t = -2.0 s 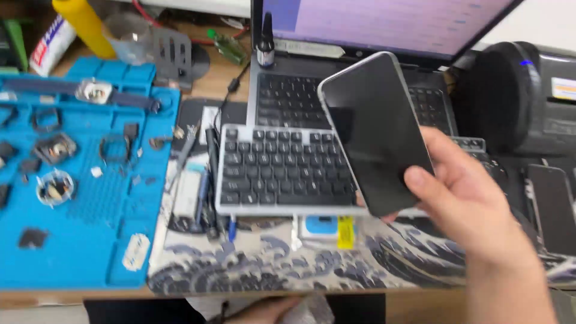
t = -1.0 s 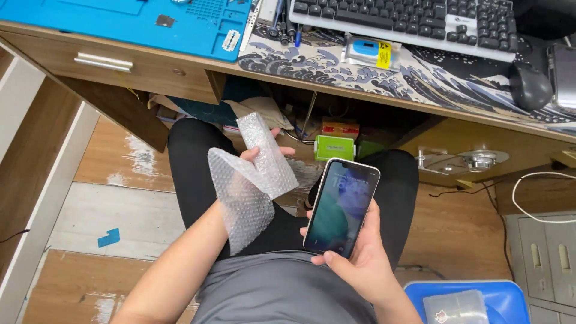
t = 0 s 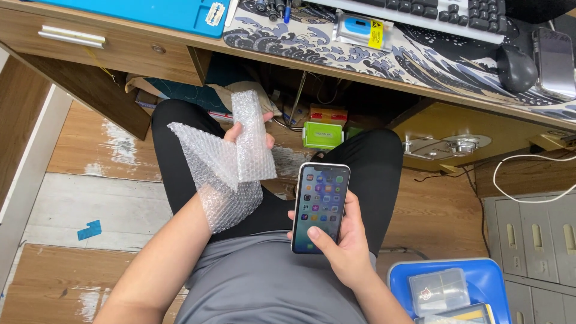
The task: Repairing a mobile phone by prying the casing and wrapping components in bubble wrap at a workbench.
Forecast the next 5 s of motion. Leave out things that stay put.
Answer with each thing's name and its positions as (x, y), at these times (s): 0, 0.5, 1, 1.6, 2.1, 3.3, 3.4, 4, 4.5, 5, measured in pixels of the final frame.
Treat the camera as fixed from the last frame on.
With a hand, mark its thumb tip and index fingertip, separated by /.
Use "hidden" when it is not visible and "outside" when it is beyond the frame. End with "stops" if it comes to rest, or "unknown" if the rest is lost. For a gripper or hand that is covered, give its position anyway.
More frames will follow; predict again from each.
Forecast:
white smartphone: (320, 209) (322, 208) (319, 211) (318, 210) (363, 210) (376, 219) (374, 221) (351, 213) (327, 205) (332, 208)
bubble wrap pouch: (230, 164) (231, 164) (231, 163) (232, 162) (280, 183) (307, 149) (309, 153) (266, 195) (248, 199) (250, 206)
left hand: (238, 123)/(273, 116) (240, 125)/(273, 116) (240, 125)/(273, 115) (242, 125)/(274, 116) (294, 173)/(307, 116) (328, 189)/(384, 150) (327, 185)/(384, 154) (297, 155)/(348, 159) (279, 160)/(331, 157) (283, 165)/(332, 160)
right hand: (312, 228)/(325, 191) (322, 226)/(329, 190) (330, 220)/(325, 193) (322, 226)/(325, 191) (399, 205)/(345, 191) (400, 199)/(351, 207) (398, 202)/(347, 209) (365, 214)/(350, 187) (335, 225)/(335, 187) (343, 228)/(340, 191)

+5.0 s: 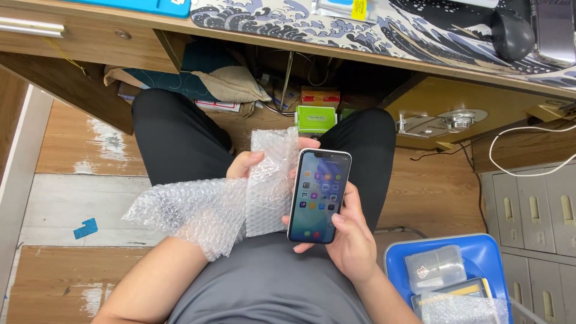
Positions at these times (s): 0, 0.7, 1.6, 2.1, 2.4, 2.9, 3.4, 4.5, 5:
bubble wrap pouch: (229, 200) (235, 212) (235, 207) (233, 203) (233, 203) (233, 204) (233, 203) (235, 211) (234, 203)
left hand: (261, 155)/(315, 145) (272, 171)/(329, 158) (270, 160)/(322, 150) (265, 158)/(314, 147) (265, 158)/(314, 147) (266, 158)/(315, 148) (265, 156)/(315, 147) (268, 168)/(319, 161) (269, 157)/(314, 152)
right hand: (330, 216)/(327, 178) (328, 205)/(327, 181) (309, 220)/(326, 186) (320, 216)/(322, 183) (323, 213)/(322, 183) (319, 215)/(321, 183) (321, 211)/(321, 181) (334, 199)/(311, 186) (337, 205)/(318, 178)

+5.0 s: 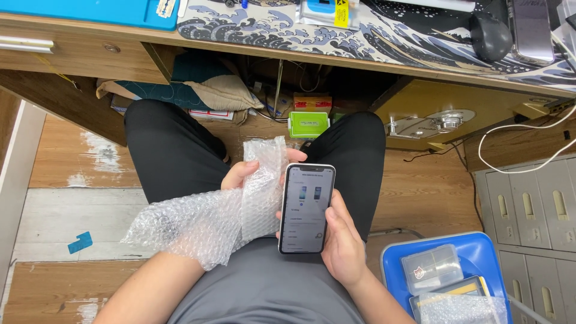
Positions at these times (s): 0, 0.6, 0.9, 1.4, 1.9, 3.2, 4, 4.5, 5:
white smartphone: (306, 208) (307, 205) (307, 206) (306, 206) (305, 205) (333, 203) stops
bubble wrap pouch: (225, 211) (229, 207) (229, 208) (228, 209) (228, 207) (247, 227) (242, 202) (256, 152) (263, 151)
left hand: (258, 164)/(303, 157) (265, 160)/(308, 154) (265, 161)/(306, 154) (265, 162)/(306, 155) (264, 160)/(306, 154) (274, 185)/(316, 167) (261, 161)/(284, 121) (278, 169)/(305, 118) (293, 178)/(336, 142)
right hand: (327, 208)/(309, 183) (311, 227)/(309, 182) (316, 216)/(308, 182) (310, 219)/(306, 184) (315, 218)/(305, 183) (341, 200)/(328, 181) (353, 200)/(332, 180) (366, 196)/(318, 187) (352, 178)/(319, 179)

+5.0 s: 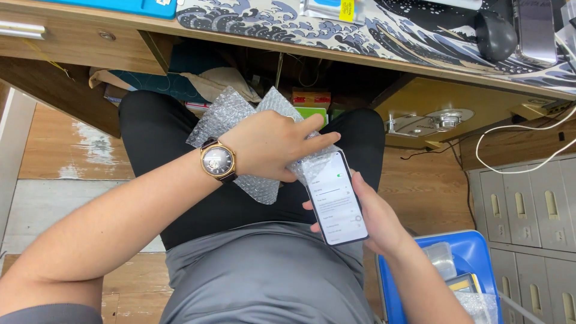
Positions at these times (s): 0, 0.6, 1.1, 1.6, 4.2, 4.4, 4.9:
white smartphone: (335, 198) (355, 192) (376, 185) (369, 172) hidden (97, 110) (100, 72)
bubble wrap pouch: (261, 144) (279, 167) (309, 173) (329, 180) hidden (130, 145) (100, 100)
blue silicone repair mat: (108, 6) (108, 6) (108, 6) (108, 6) (108, 6) (108, 6) outside
left hand: (291, 172)/(336, 136) (306, 185)/(327, 141) (341, 186)/(359, 136) (366, 180)/(358, 138) unknown
right hand: (352, 173)/(318, 173) (383, 150)/(344, 156) (451, 205)/(366, 165) (403, 176)/(378, 153) (303, 129)/(305, 131) (273, 103)/(277, 110) (126, 10)/outside

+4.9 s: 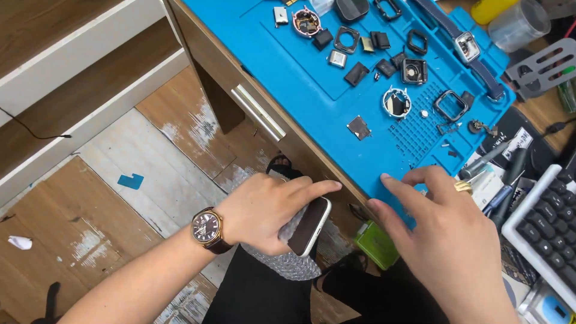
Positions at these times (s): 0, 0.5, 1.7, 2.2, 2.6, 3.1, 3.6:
white smartphone: (304, 227) (325, 207) (339, 268) (323, 247) (327, 248) (332, 245) (334, 244)
bubble wrap pouch: (286, 257) (281, 250) (323, 266) (308, 240) (312, 238) (316, 238) (317, 240)
blue silicone repair mat: (369, 81) (367, 80) (376, 135) stops
metal tweezers: hidden hidden (469, 230) (427, 277) (398, 269) (388, 280) (385, 281)
holographic sticker sheet: hidden (376, 180) (373, 213) stops
left hand: (311, 240)/(336, 182) (327, 226)/(351, 172) (334, 272)/(373, 214) (320, 237)/(356, 202) (314, 238)/(358, 203) (326, 244)/(362, 202) (331, 248)/(363, 203)
right hand: (375, 203)/(386, 180) (404, 182)/(403, 172) (471, 252)/(481, 229) (490, 261)/(480, 264) (410, 260)/(386, 266) (408, 281)/(386, 278) (414, 294)/(390, 299)

